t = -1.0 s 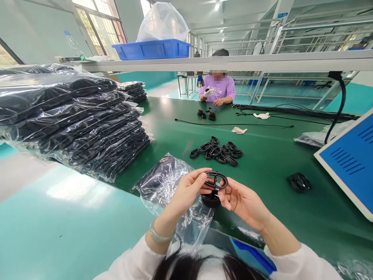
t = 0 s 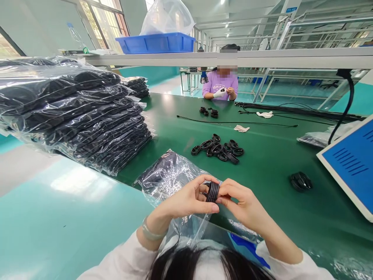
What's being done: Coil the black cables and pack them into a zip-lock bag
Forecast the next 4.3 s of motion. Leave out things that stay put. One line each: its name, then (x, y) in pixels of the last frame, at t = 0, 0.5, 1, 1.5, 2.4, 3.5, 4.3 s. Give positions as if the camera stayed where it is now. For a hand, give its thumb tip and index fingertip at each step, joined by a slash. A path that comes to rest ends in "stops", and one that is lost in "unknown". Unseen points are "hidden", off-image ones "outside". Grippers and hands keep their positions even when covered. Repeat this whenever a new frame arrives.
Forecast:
coiled black cable: (213, 192) (206, 192) (203, 192) (198, 192) (204, 189) (212, 185) (212, 187)
left hand: (219, 211)/(219, 184) (212, 200)/(213, 181) (204, 201)/(209, 179) (194, 196)/(204, 183) (209, 203)/(206, 174) (214, 196)/(213, 181) (211, 204)/(212, 178)
right hand: (219, 197)/(217, 203) (216, 193)/(213, 192) (215, 196)/(212, 200) (215, 199)/(210, 195) (216, 196)/(213, 189) (215, 193)/(215, 181) (215, 200)/(215, 185)

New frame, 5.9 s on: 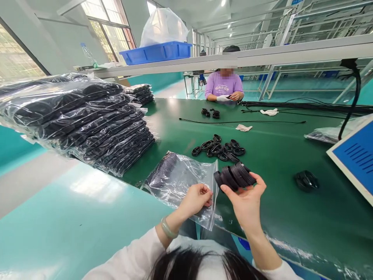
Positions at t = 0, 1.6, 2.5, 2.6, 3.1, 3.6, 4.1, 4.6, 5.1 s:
clear zip-lock bag: (182, 185) hidden (193, 191) (193, 191) (196, 201) (194, 202) (194, 197) (202, 185) (204, 186)
stack of coiled black cables: (234, 177) (172, 188) (170, 183) (171, 182) (167, 193) (168, 195) (173, 194) (184, 188) (183, 187)
right hand: (226, 185)/(249, 174) (165, 197)/(178, 179) (164, 193)/(178, 175) (165, 193)/(179, 175) (169, 196)/(163, 186) (175, 202)/(168, 181) (180, 204)/(172, 183) (196, 195)/(198, 186) (188, 193)/(196, 200)

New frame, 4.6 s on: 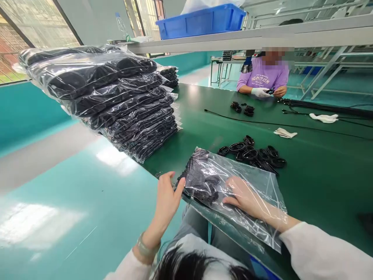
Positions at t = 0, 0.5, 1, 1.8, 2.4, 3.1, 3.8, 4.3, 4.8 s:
stack of coiled black cables: (207, 188) (206, 186) (206, 186) (208, 179) (204, 181) (205, 185) (205, 186) (208, 183) (207, 186)
left hand: (185, 180)/(179, 178) (192, 179)/(182, 172) (191, 187)/(181, 173) (205, 202)/(211, 189) (205, 203)/(211, 190) (198, 177)/(184, 166) (194, 179)/(184, 166) (209, 189)/(207, 171) (220, 193)/(216, 174)
right hand: (220, 201)/(222, 190) (212, 196)/(219, 205) (214, 196)/(220, 204) (217, 184)/(216, 174) (212, 191)/(209, 178) (210, 186)/(211, 182) (216, 174)/(210, 176) (216, 183)/(208, 175) (267, 214)/(255, 195)

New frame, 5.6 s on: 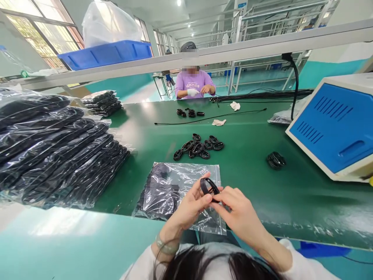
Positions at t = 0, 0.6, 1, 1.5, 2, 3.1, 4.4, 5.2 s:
coiled black cable: (210, 189) (200, 211) (198, 217) (198, 220) (204, 214) (209, 201) hidden hidden
coiled black cable: hidden hidden hidden hidden hidden hidden (200, 202) (196, 213)
left hand: (212, 194)/(210, 173) (209, 225)/(207, 202) (201, 228)/(207, 207) (197, 232)/(210, 210) (213, 232)/(204, 194) (199, 204)/(192, 179) (206, 209)/(206, 186) (199, 223)/(203, 199)
right hand: (213, 204)/(212, 204) (206, 214)/(207, 221) (211, 212)/(215, 219) (208, 213)/(208, 221) (211, 199)/(205, 198) (215, 210)/(206, 194) (205, 201)/(204, 202) (202, 205)/(200, 210)

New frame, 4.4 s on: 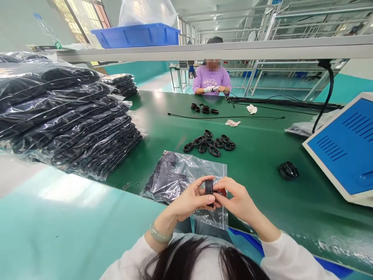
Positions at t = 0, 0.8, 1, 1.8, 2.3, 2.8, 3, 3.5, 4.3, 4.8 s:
coiled black cable: (209, 192) (205, 201) (208, 198) (210, 198) (207, 195) (201, 196) (203, 198) (202, 202) (206, 196) (207, 196)
left hand: (216, 199)/(216, 179) (209, 209)/(212, 189) (217, 213)/(216, 189) (211, 200)/(214, 184) (213, 206)/(212, 186) (202, 201)/(208, 184) (204, 202)/(210, 186) (206, 208)/(212, 192) (213, 208)/(205, 178) (212, 206)/(205, 181)
right hand: (214, 192)/(212, 193) (213, 194)/(208, 200) (213, 190)/(210, 188) (218, 192)/(215, 181) (216, 203)/(217, 206) (212, 200)/(212, 205) (211, 204)/(211, 208) (211, 206)/(210, 210) (225, 198)/(221, 196) (216, 192)/(211, 186)

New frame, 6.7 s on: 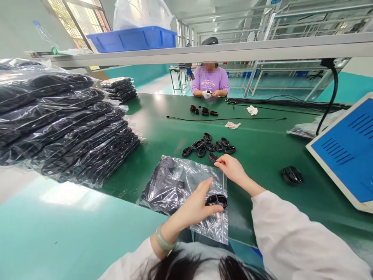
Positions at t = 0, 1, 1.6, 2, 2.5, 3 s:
coiled black cable: (213, 158) (199, 221) (194, 227) (195, 230) (203, 215) (205, 225)
left hand: (224, 209)/(215, 177) (209, 229)/(210, 202) (194, 232)/(208, 205) (197, 244)/(211, 198) (207, 225)/(202, 192) (206, 224)/(210, 195)
right hand: (216, 162)/(217, 165) (209, 227)/(215, 230) (206, 219)/(199, 224) (209, 207)/(209, 213) (211, 216)/(211, 201) (215, 214)/(216, 203)

